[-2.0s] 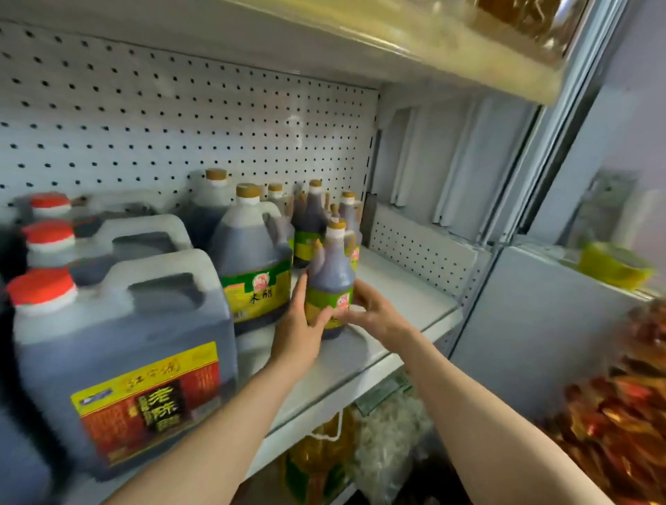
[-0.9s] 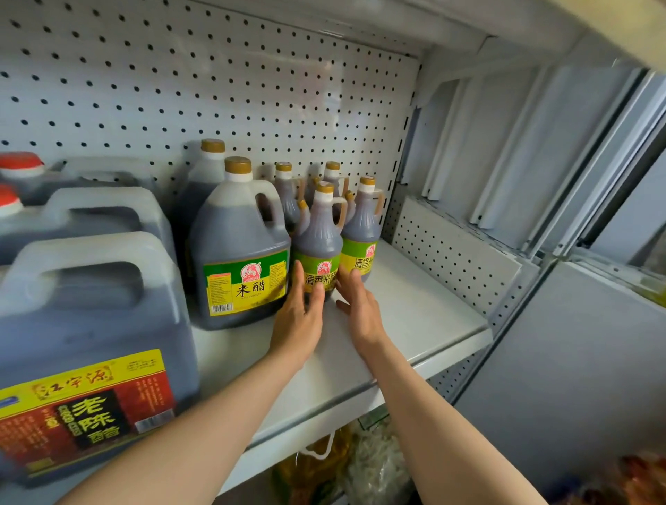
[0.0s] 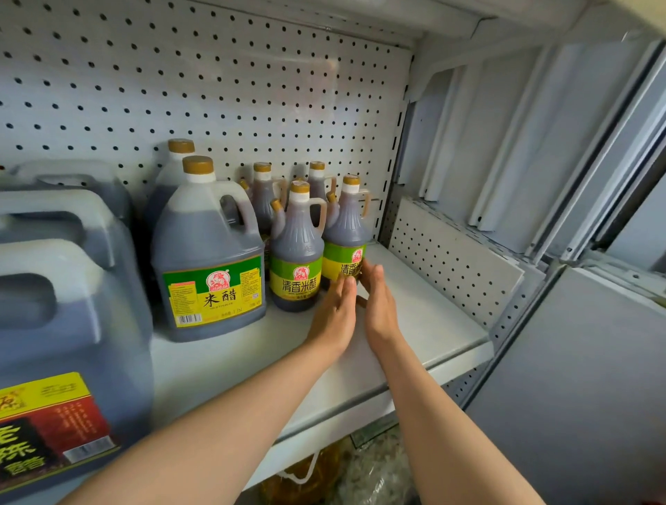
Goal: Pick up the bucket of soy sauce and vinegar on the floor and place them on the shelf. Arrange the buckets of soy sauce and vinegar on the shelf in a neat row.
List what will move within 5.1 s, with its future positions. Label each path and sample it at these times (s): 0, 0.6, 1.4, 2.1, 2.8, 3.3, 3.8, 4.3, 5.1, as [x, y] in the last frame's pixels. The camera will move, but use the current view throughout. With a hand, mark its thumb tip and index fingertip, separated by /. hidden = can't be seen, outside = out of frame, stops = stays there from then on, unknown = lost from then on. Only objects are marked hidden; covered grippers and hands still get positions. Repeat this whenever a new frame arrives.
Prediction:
small spouted vinegar bottle with green-yellow label: [296, 253] [296, 245] [290, 245] [281, 253] stops
left hand: [354, 274]/[354, 272] [300, 286]/[298, 284] [286, 287]/[272, 273] [184, 315]/[153, 304] [189, 307]/[150, 299] [192, 310]/[149, 299] [206, 274]/[183, 255] [135, 53]/[135, 94] [172, 118]/[171, 162]
right hand: [377, 262]/[355, 257] [366, 270]/[349, 265] [328, 275]/[314, 278] [267, 281]/[252, 281] [261, 282]/[242, 284] [264, 284]/[240, 286] [273, 243]/[260, 263] [192, 121]/[204, 134] [209, 120]/[223, 159]

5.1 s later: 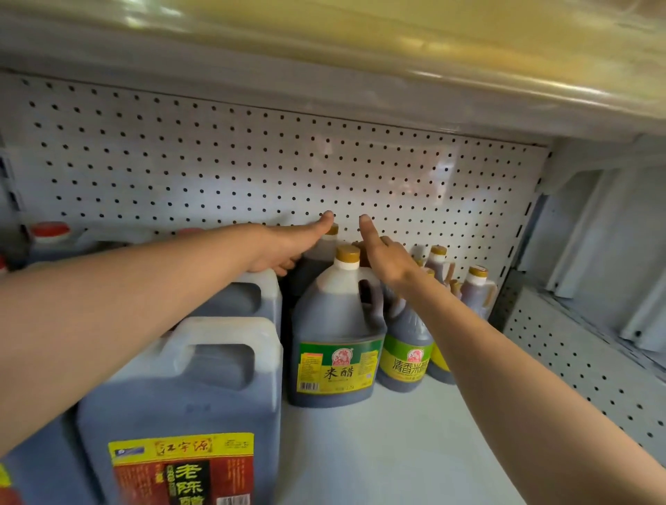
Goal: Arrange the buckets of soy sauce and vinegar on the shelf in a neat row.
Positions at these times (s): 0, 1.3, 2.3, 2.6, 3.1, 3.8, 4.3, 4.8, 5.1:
square red-capped aged vinegar jug: [234, 302] [234, 302] [224, 293] [225, 294] [230, 292] [234, 294] [234, 294] [232, 291] [228, 291]
left hand: [335, 213]/[317, 240] [176, 246]/[181, 252] [190, 270]/[192, 259] [189, 268]/[191, 258] [195, 268]/[193, 255] [210, 239]/[192, 239] [209, 241]/[205, 236] [214, 264]/[205, 256] [207, 277]/[206, 275]
right hand: [361, 215]/[358, 241] [268, 246]/[284, 216] [250, 272]/[255, 259] [250, 271]/[254, 258] [249, 270]/[254, 256] [251, 234]/[262, 236] [250, 235]/[266, 235] [242, 246]/[253, 252] [249, 266]/[248, 263]

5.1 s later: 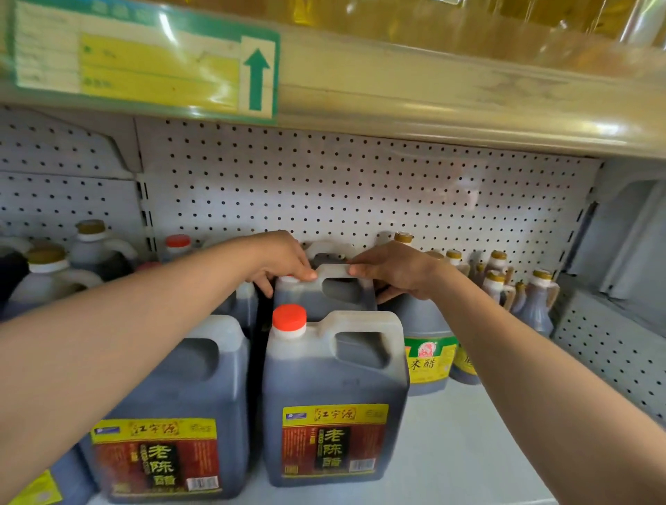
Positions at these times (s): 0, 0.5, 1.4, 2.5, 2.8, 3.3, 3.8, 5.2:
square red-capped aged vinegar jug: [333, 398] [333, 398] [333, 398] [346, 383] [345, 385] [342, 388] [342, 390] [330, 399]
square red-capped aged vinegar jug: [169, 413] [169, 413] [169, 413] [169, 413] [169, 413] [169, 413] [169, 413] [178, 399]
left hand: [315, 280]/[311, 278] [315, 276]/[310, 272] [327, 333]/[291, 285] [311, 448]/[273, 396] [312, 458]/[274, 407] [304, 454]/[268, 406] [305, 453]/[268, 407] [113, 485]/[108, 456]
right hand: [348, 270]/[346, 268] [346, 268]/[344, 264] [395, 340]/[380, 344] [391, 423]/[378, 425] [389, 425]/[379, 419] [385, 431]/[379, 417] [385, 432]/[381, 416] [236, 465]/[254, 438]

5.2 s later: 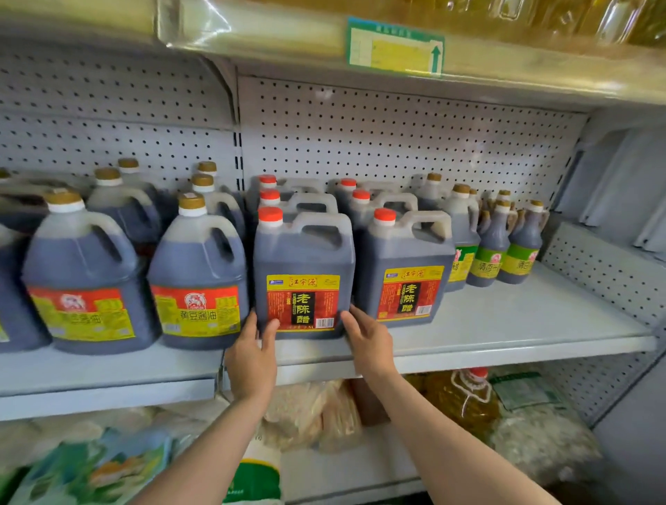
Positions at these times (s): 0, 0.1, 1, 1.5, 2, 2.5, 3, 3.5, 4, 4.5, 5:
left hand: [273, 320]/[257, 313] [270, 322]/[254, 314] [268, 321]/[260, 317] [269, 323]/[260, 317] [269, 322]/[260, 317] [257, 306]/[252, 297] [293, 173]/[277, 175] [286, 192]/[272, 201] [287, 193]/[275, 198] stops
right hand: [344, 312]/[347, 304] [345, 313]/[347, 304] [347, 310]/[355, 307] [344, 309]/[353, 311] [344, 309]/[352, 310] [357, 305]/[357, 308] [334, 178]/[337, 177] [322, 203]/[326, 198] stops

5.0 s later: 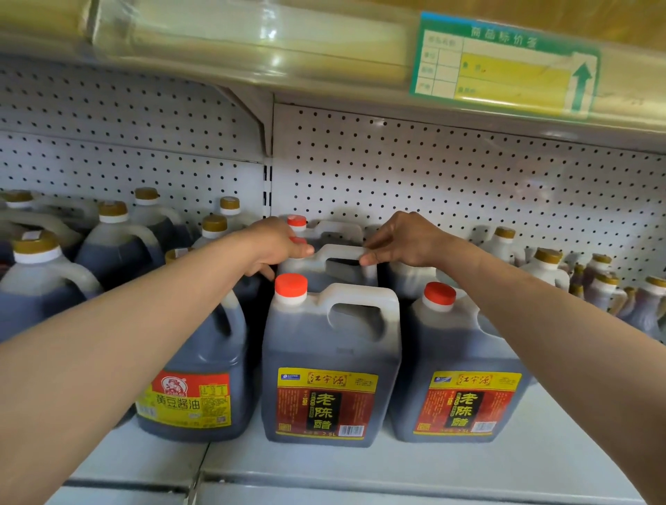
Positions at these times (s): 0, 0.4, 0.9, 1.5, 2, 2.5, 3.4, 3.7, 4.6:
left hand: [315, 249]/[301, 240] [319, 207]/[294, 217] [322, 207]/[303, 220] [320, 208]/[305, 222] [317, 211]/[305, 222] [321, 208]/[305, 219] [321, 208]/[305, 215] [322, 209]/[304, 215] [319, 248]/[308, 237]
right hand: [362, 263]/[364, 251] [357, 218]/[366, 222] [348, 235]/[356, 228] [353, 232]/[361, 233] [355, 234]/[362, 229] [352, 234]/[359, 230] [349, 232]/[356, 226] [349, 232]/[356, 226] [357, 257]/[361, 252]

